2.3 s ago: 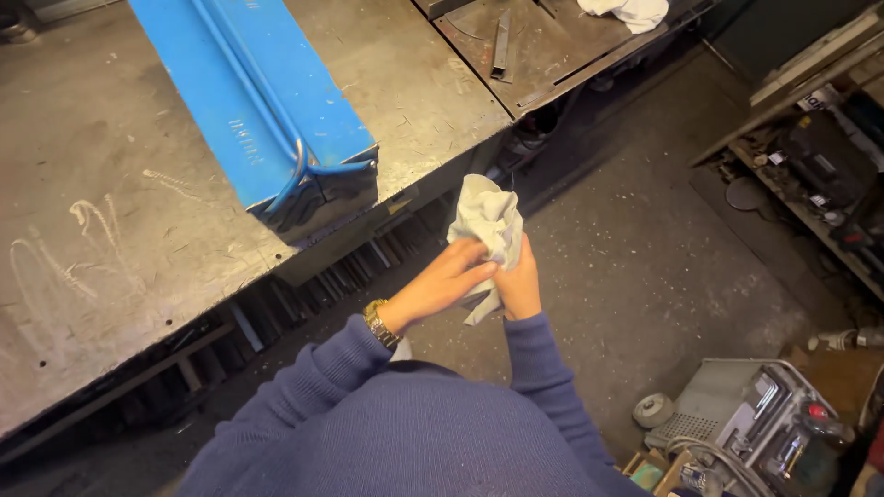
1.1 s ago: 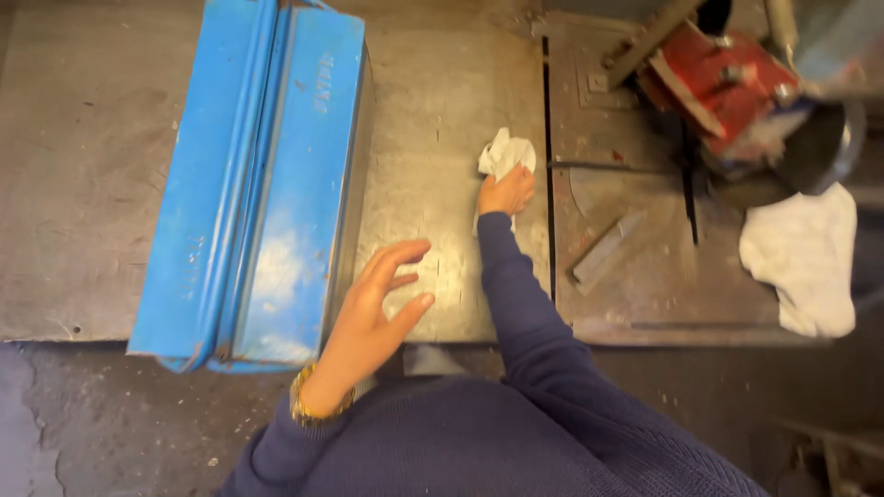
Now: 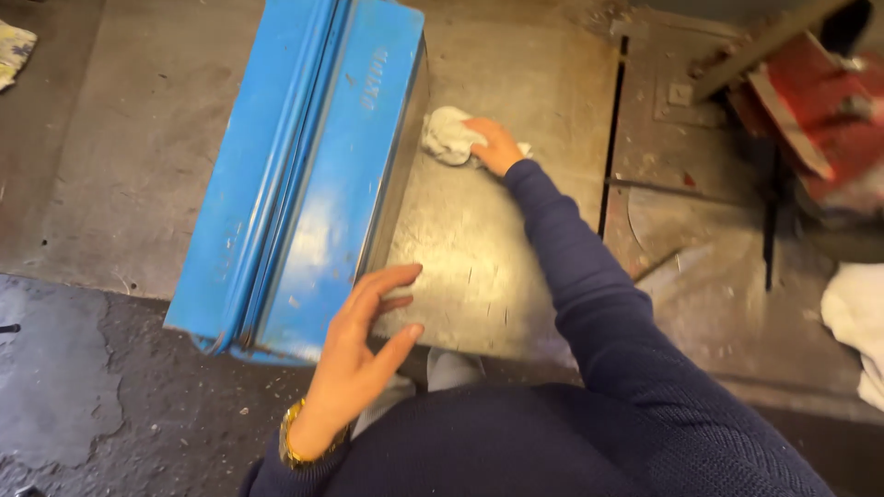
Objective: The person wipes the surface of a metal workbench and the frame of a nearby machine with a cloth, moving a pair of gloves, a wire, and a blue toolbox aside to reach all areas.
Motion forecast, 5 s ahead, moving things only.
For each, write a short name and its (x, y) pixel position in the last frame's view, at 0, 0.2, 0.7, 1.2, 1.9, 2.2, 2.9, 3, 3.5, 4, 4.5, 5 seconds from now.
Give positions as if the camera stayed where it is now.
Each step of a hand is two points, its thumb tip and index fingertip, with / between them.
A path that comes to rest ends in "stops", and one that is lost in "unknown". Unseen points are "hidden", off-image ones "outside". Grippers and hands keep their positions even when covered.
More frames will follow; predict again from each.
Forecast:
crumpled off-white rag: (453, 137) (446, 180) (524, 276) (427, 313) (441, 297) (587, 265) (513, 30) (482, 55) (439, 223) (460, 290) (479, 263) (124, 218)
left hand: (418, 322)/(418, 274) (363, 370)/(359, 314) (165, 394)/(142, 366) (176, 355)/(157, 330) (196, 334)/(168, 314) (197, 329)/(176, 303) (331, 293)/(314, 252) (382, 288)/(375, 243) (308, 381)/(313, 336) (101, 406)/(80, 383) (63, 387)/(37, 363) (6, 253)/outside
right hand: (471, 144)/(464, 122) (464, 202)/(457, 181) (535, 302)/(526, 292) (429, 336)/(427, 316) (445, 319)/(457, 293) (575, 289)/(600, 281) (527, 38)/(530, 22) (497, 63)/(502, 39) (447, 244)/(443, 220) (444, 322)/(451, 304) (429, 336)/(434, 284) outside

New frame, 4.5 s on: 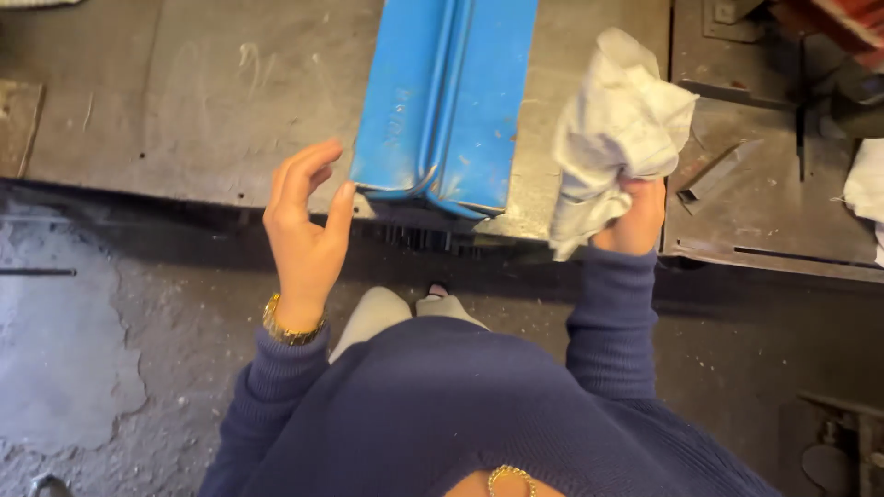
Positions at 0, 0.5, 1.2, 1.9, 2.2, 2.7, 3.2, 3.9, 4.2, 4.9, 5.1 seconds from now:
crumpled off-white rag: (617, 131) (270, 104) (281, 106) stops
blue metal toolbox: (445, 97) (445, 97) (463, 58) (462, 44) (463, 45) (467, 55) (493, 40) outside outside outside outside
left hand: (351, 185)/(339, 154) (219, 99)/(170, 50) (377, 117)/(376, 82) (383, 106)/(379, 68) (377, 135)/(371, 91) (386, 197)/(373, 94) (453, 197)/(434, 109) (573, 111)/(549, 53) (491, 7)/outside outside outside
right hand: (612, 172)/(615, 126) (251, 188)/(277, 117) (442, 212)/(427, 226) (424, 207)/(422, 220) (444, 225)/(462, 229) (472, 224)/(500, 218) (543, 198)/(565, 189) (651, 77)/(653, 88) (589, 93)/(585, 100) (629, 24)/(622, 37) (636, 4)/(626, 21)

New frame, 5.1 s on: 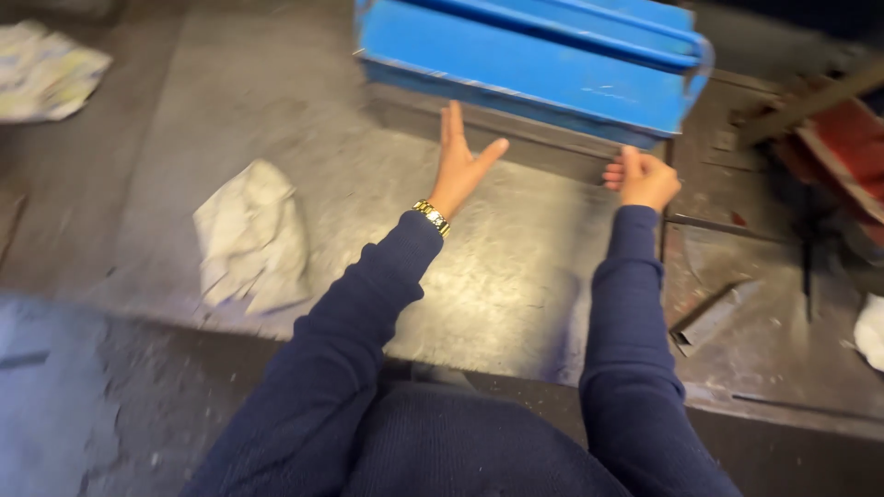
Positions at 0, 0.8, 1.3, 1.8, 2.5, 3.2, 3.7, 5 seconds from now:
crumpled off-white rag: (253, 240) (251, 223) (537, 311) (589, 285) (479, 324) (204, 256) (381, 197) outside
blue metal toolbox: (525, 80) (485, 101) stops
left hand: (504, 148)/(450, 104) (153, 336)/(98, 306) (229, 273)/(207, 236) (264, 255)/(242, 216) (145, 234)/(122, 196) (58, 226)/(36, 186) (123, 175)/(109, 138) (65, 127)/(54, 98)
right hand: (627, 148)/(617, 161) (243, 254)/(244, 203) (556, 311)/(576, 295) (570, 284)/(613, 281) (482, 329)/(493, 317) (229, 273)/(220, 234) (373, 220)/(390, 205) (275, 13)/outside

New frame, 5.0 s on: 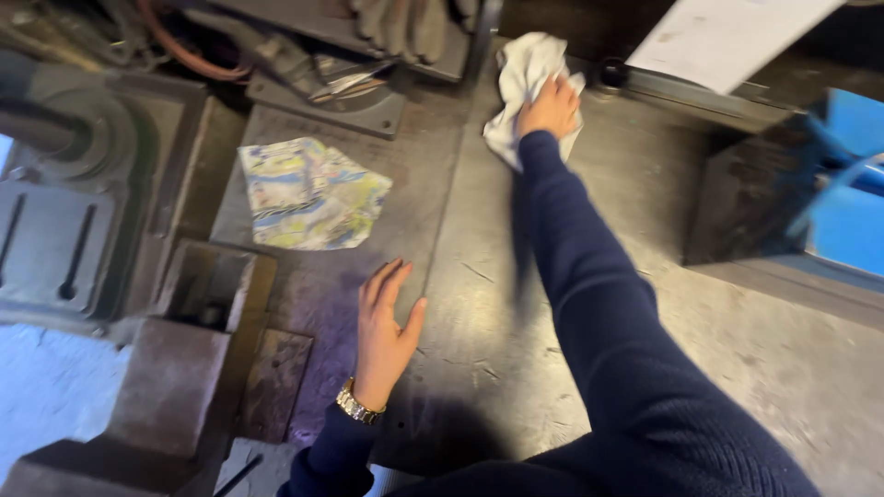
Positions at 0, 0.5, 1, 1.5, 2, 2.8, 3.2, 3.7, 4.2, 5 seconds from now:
crumpled off-white rag: (532, 90) (446, 201) (440, 218) (474, 176) (269, 190) (387, 256) (360, 431) (661, 441) (506, 422) (881, 486)
yellow and blue patterned cloth: (312, 195) (303, 201) (331, 213) (406, 331) (377, 349) (256, 431) (287, 345) (373, 303) (410, 300) (479, 339)
left hand: (418, 299)/(409, 265) (381, 278)/(363, 247) (343, 257)/(339, 240) (392, 407)/(380, 386) (346, 431)/(333, 409) outside outside (348, 410)/(357, 386) (397, 404)/(405, 384) (551, 450)/(538, 418)
right hand: (528, 106)/(548, 80) (458, 206)/(449, 176) (455, 235)/(447, 205) (486, 187)/(492, 166) (283, 192)/(256, 168) (409, 264)/(398, 241) (391, 433)/(375, 415) (659, 453)/(687, 451) (519, 431)/(520, 412) outside

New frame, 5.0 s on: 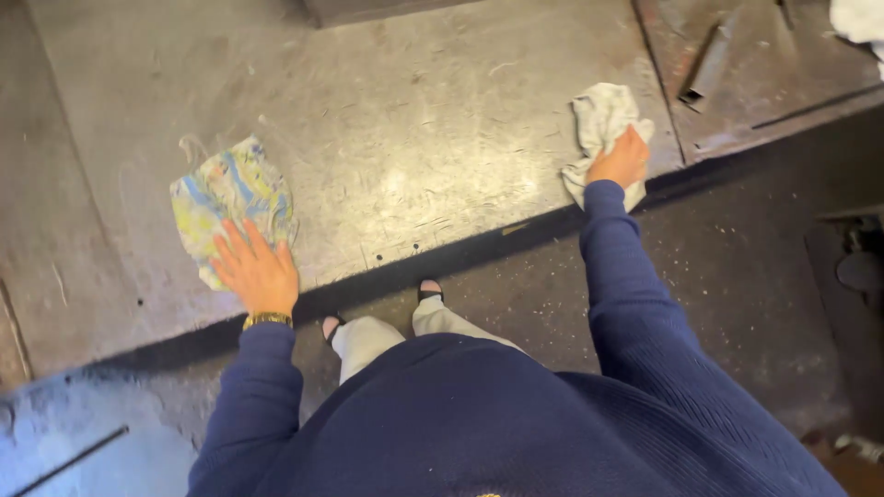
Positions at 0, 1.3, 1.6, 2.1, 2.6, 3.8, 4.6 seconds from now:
crumpled off-white rag: (605, 135) (556, 46) (365, 119) (574, 158) (384, 199) (489, 221) (653, 167)
yellow and blue patterned cloth: (235, 207) (231, 203) (227, 205) (212, 226) (133, 287) (418, 227) (567, 117)
left hand: (282, 240)/(246, 219) (282, 237)/(243, 217) (279, 239)/(239, 218) (232, 262)/(217, 238) (148, 315)/(136, 298) (412, 251)/(417, 231) (556, 140)/(564, 121)
right hand: (606, 152)/(628, 125) (560, 66)/(568, 51) (400, 128)/(383, 100) (576, 173)/(587, 149) (402, 198)/(397, 185) (498, 219)/(491, 207) (662, 162)/(657, 154)

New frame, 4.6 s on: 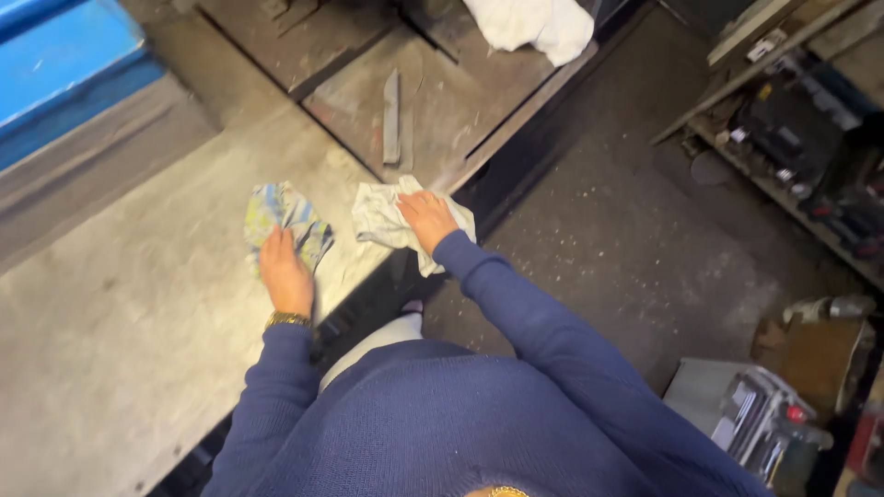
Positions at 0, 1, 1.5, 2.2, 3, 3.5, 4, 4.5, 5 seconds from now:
crumpled off-white rag: (403, 221) (487, 122) (543, 100) (522, 149) (494, 53) (528, 82) (501, 16) (529, 20) (474, 26)
yellow and blue patterned cloth: (286, 225) (306, 183) (306, 183) (306, 183) (306, 183) (304, 178) (431, 43) (491, 49) (486, 54)
large white striped cloth: (532, 23) (532, 23) outside (527, 16) (371, 203) (259, 338) stops
left hand: (289, 249)/(288, 229) (464, 111)/(447, 96) (537, 2)/(482, 2) (506, 27)/(487, 32) unknown
right hand: (408, 213)/(400, 208) (502, 120)/(492, 106) (525, 97)/(519, 88) (515, 133)/(512, 130) (500, 62)/(504, 41) (532, 86)/(529, 64) (510, 25)/(512, 6) (533, 32)/(528, 9) (485, 41)/(477, 11)

